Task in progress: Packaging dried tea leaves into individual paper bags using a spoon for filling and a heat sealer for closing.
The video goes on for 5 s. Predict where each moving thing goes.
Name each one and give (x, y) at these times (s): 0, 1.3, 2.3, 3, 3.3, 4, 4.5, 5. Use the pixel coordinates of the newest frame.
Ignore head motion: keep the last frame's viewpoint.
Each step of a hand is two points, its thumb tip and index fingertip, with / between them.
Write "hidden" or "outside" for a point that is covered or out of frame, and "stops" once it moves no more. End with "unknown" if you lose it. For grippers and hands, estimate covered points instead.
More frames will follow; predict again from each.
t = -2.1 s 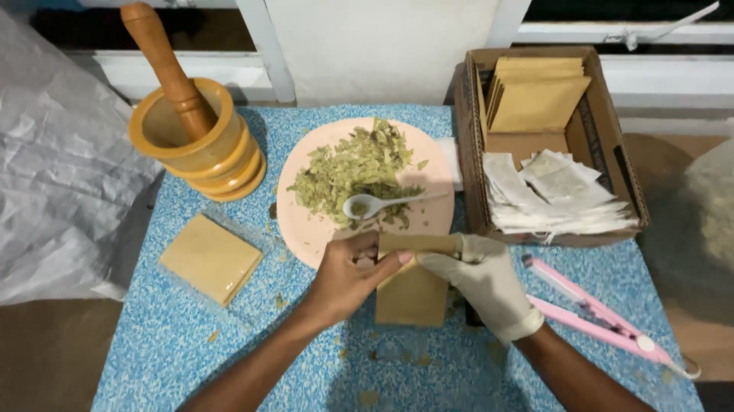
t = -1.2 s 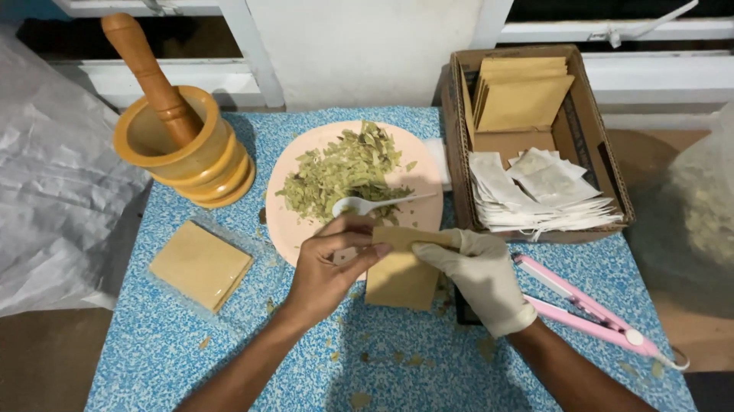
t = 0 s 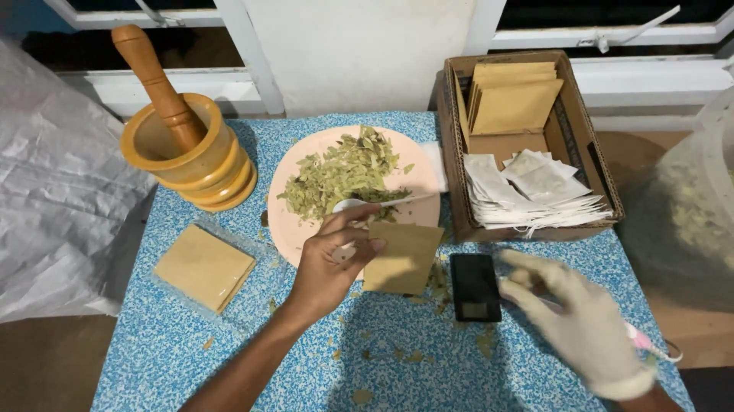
brown paper envelope: (403, 259) (405, 273) (407, 289) stops
pink heat sealer: (579, 314) (476, 265) (449, 268) (451, 270) (452, 269) (453, 269) stops
left hand: (382, 245)/(383, 246) (390, 255)/(393, 253) (394, 270)/(404, 257) (399, 273)/(408, 257) (400, 273)/(409, 257) (400, 275)/(410, 256) (402, 274)/(405, 260) (404, 270)/(407, 260)
right hand: (506, 297)/(504, 256) (441, 291)/(452, 209) (417, 292)/(448, 262) (422, 286)/(452, 276) (421, 285)/(458, 282) (419, 285)/(456, 279) (428, 271)/(413, 254) (426, 271)/(469, 274)

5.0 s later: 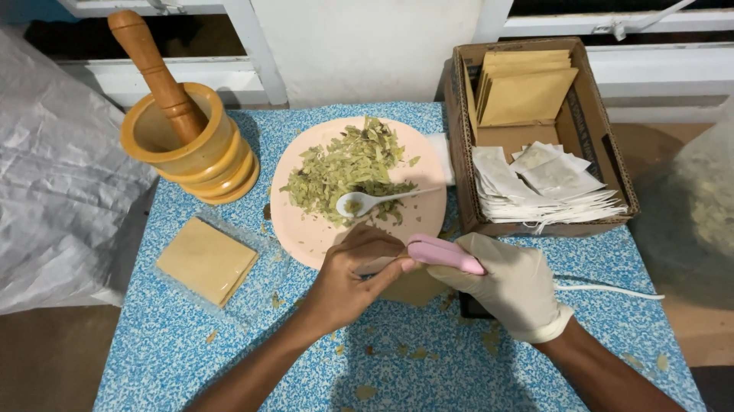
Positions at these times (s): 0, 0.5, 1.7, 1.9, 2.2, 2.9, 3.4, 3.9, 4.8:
left hand: (410, 266)/(413, 255) (410, 259)/(408, 258) (415, 281)/(408, 282) (416, 287)/(410, 284) (416, 280)/(411, 280) (409, 274)/(404, 277) (400, 264)/(406, 254) stops
right hand: (433, 267)/(476, 270) (434, 265)/(470, 262) (445, 255)/(464, 249) (445, 252)/(465, 246) (446, 252)/(466, 245) (439, 265)/(460, 255) (442, 266)/(471, 267) (441, 264)/(466, 262) (440, 265)/(471, 267)

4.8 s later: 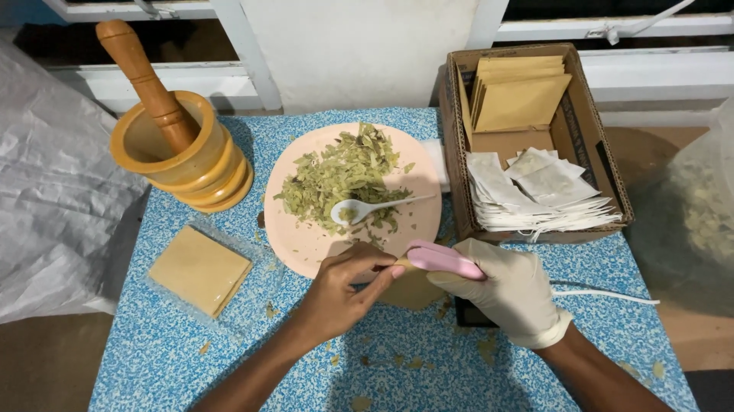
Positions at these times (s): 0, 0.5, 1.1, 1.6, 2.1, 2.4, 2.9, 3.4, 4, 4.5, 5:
right hand: (436, 274)/(466, 275) (436, 275)/(446, 267) (438, 273)/(463, 273) (434, 276)/(473, 279) (439, 274)/(470, 275) (437, 276)/(464, 272) (437, 276)/(465, 273) (438, 275)/(459, 266) stops

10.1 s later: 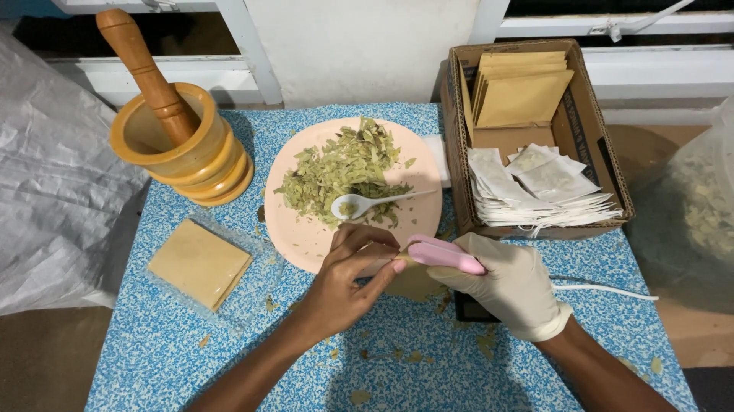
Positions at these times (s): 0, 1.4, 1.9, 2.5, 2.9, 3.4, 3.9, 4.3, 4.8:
brown paper envelope: (414, 280) (416, 263) (414, 256) (413, 255) (416, 256) (410, 254) (447, 208) (524, 114) (540, 97)
pink heat sealer: (462, 261) (516, 253) (569, 296) (567, 298) (585, 302) stops
left hand: (401, 264)/(400, 259) (393, 260)/(390, 249) (389, 256)/(388, 245) (389, 254)/(390, 242) (388, 256)/(388, 247) (389, 255)/(389, 244) (409, 215)/(406, 215) (504, 108)/(511, 99) (525, 86)/(523, 82)
right hand: (434, 260)/(457, 261) (479, 273)/(507, 249) (527, 304)/(536, 251) (519, 314)/(538, 242) (451, 278)/(474, 190) (418, 249)/(396, 210) (474, 206)/(470, 124) (529, 102)/(510, 84) (552, 89)/(544, 80)

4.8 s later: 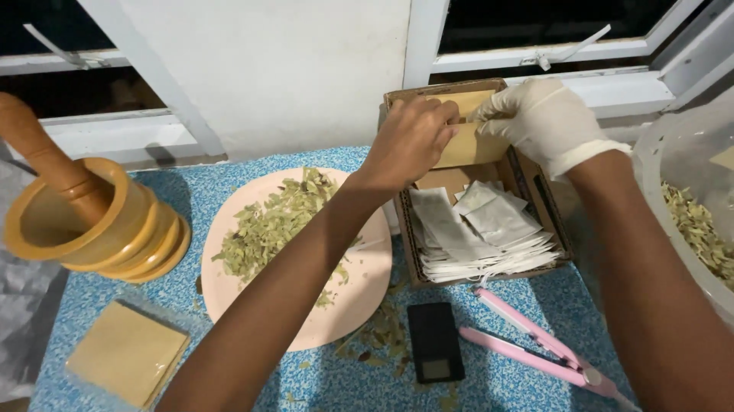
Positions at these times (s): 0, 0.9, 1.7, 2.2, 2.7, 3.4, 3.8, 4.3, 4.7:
left hand: (456, 131)/(454, 126) (449, 128)/(455, 119) (446, 130)/(459, 116) (448, 129)/(459, 113) (447, 127)/(465, 116) (451, 135)/(464, 122) (442, 189)/(434, 194) (436, 207)/(433, 213) (434, 215)/(433, 222)
right hand: (484, 130)/(476, 121) (459, 172)/(454, 161) (455, 183)/(453, 172) (456, 182)/(452, 174) (453, 184)/(455, 172) (460, 188)/(455, 176) (452, 205)/(456, 198) (442, 212)/(456, 212) (452, 213)/(448, 212)

